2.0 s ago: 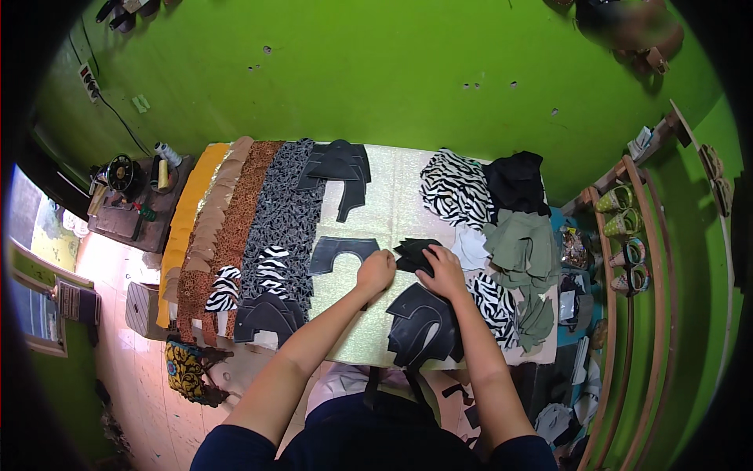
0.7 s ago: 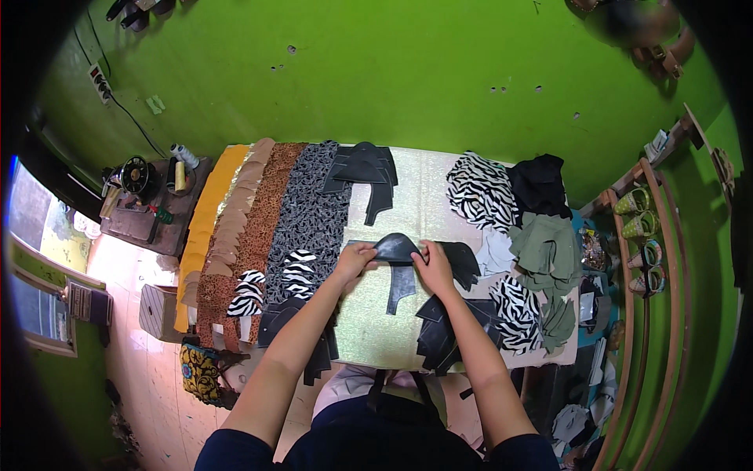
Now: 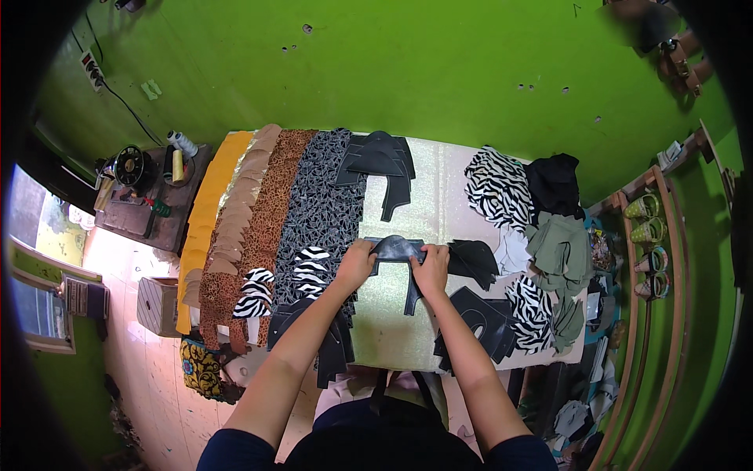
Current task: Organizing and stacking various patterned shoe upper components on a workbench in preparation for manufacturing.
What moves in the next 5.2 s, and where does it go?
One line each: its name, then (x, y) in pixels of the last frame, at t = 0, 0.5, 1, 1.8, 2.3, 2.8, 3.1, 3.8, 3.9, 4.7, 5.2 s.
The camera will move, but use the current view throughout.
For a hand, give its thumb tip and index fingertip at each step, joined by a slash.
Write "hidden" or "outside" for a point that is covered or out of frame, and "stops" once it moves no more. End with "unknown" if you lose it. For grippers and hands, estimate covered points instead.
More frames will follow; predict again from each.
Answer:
black U-shaped leather upper: (395, 252) (399, 247) (372, 176) stops
black half-moon heel piece: (395, 247) (398, 245) (371, 173) stops
black U-shaped leather upper: (475, 310) (475, 310) (475, 310) (475, 310) (474, 315) (454, 308) (414, 276) (409, 259) (409, 259) (409, 259) (403, 260)
black half-moon heel piece: (474, 259) (474, 259) (474, 259) (474, 259) (474, 259) (474, 259) (474, 259) (474, 259) (468, 256) (417, 252) (400, 255)
left hand: (375, 257)/(373, 246) (379, 255)/(381, 237) (349, 178)/(343, 159) (401, 224)/(404, 217) (453, 302)/(453, 279) (423, 290)/(419, 283) (379, 269)/(373, 263) (440, 265)/(442, 259) (452, 267)/(453, 260) (396, 252)/(395, 251) (386, 263)/(374, 264)
right hand: (414, 255)/(426, 248) (418, 247)/(419, 243) (397, 187)/(405, 173) (431, 217)/(428, 210) (474, 308)/(482, 294) (463, 308)/(467, 290) (439, 264)/(438, 254) (469, 259)/(480, 236) (470, 265)/(475, 243) (437, 249)/(441, 239) (416, 256)/(418, 249)

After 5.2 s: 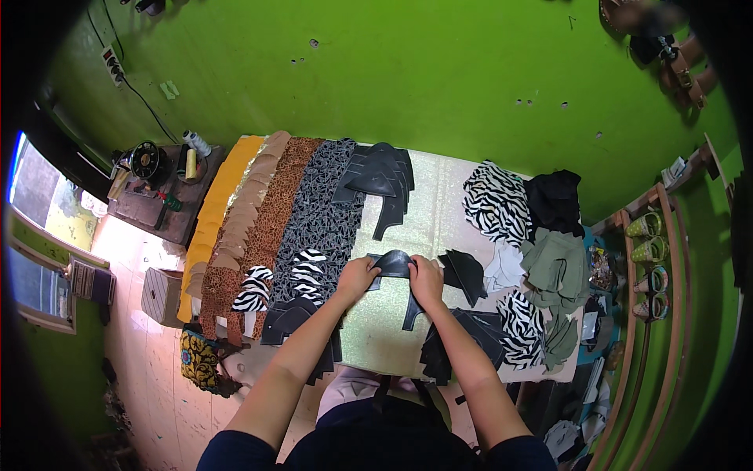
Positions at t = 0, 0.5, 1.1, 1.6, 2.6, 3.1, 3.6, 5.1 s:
black U-shaped leather upper: (393, 267) (393, 265) (376, 222) (367, 188) (369, 197) stops
black half-moon heel piece: (393, 263) (392, 263) (377, 219) (371, 186) (369, 193) stops
black U-shaped leather upper: hidden hidden hidden hidden (456, 317) (455, 321) (437, 313) (400, 276)
left hand: (380, 270)/(369, 270) (378, 273)/(365, 257) (358, 226)/(352, 215) (350, 201)/(346, 191) (451, 327)/(445, 313) (445, 333)/(435, 310) (418, 313)/(419, 304) (415, 281)/(417, 279)
right hand: (410, 265)/(413, 259) (409, 272)/(429, 258) (394, 228)/(412, 221) (384, 204)/(405, 187) (461, 329)/(471, 311) (470, 335)/(472, 320) (456, 334)/(466, 308) (469, 280)/(473, 267)

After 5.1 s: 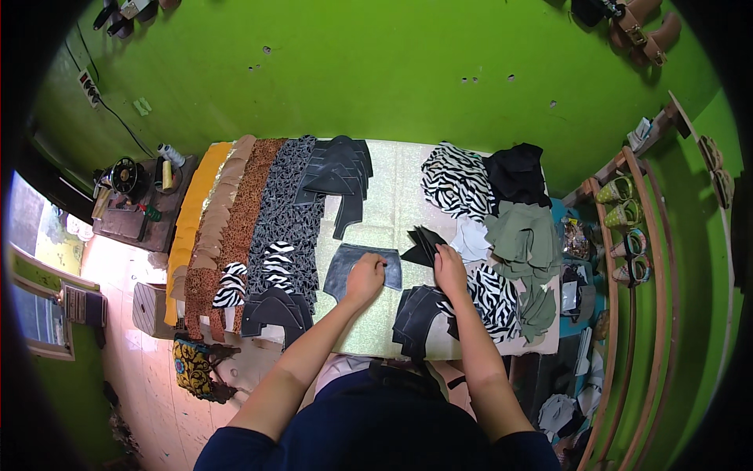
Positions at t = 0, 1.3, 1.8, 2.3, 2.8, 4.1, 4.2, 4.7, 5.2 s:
black U-shaped leather upper: (364, 259) (361, 261) (363, 254) (327, 197) stops
black half-moon heel piece: (428, 245) (362, 256) (362, 248) (326, 192) stops
black U-shaped leather upper: (421, 303) (421, 303) (421, 303) (421, 303) (421, 303) (446, 301) (445, 301) (440, 303) (404, 281)
left hand: (379, 263)/(381, 262) (350, 267)/(338, 252) (347, 259)/(337, 250) (313, 203)/(305, 190) (345, 223)/(342, 218) (427, 308)/(417, 281) (426, 309)/(416, 280) (423, 306)/(418, 298) (375, 284)/(373, 278)
right hand: (434, 257)/(437, 245) (384, 267)/(391, 253) (389, 263)/(395, 248) (353, 207)/(354, 198) (367, 229)/(366, 221) (452, 312)/(459, 292) (450, 312)/(459, 292) (455, 304)/(457, 286) (425, 284)/(423, 275)

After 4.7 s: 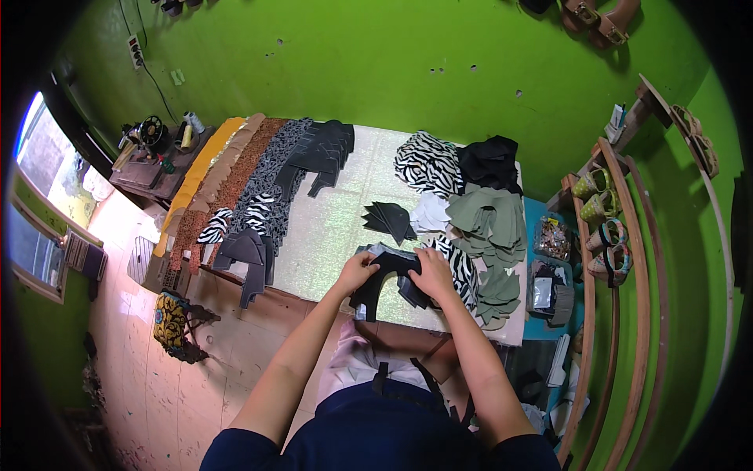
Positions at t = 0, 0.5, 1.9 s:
black U-shaped leather upper: (392, 263) (361, 237) (329, 224)
left hand: (379, 269)/(376, 262) (336, 239)/(337, 234) (385, 224)/(386, 224)
right hand: (410, 272)/(415, 254) (382, 246)/(383, 241) (403, 228)/(408, 226)

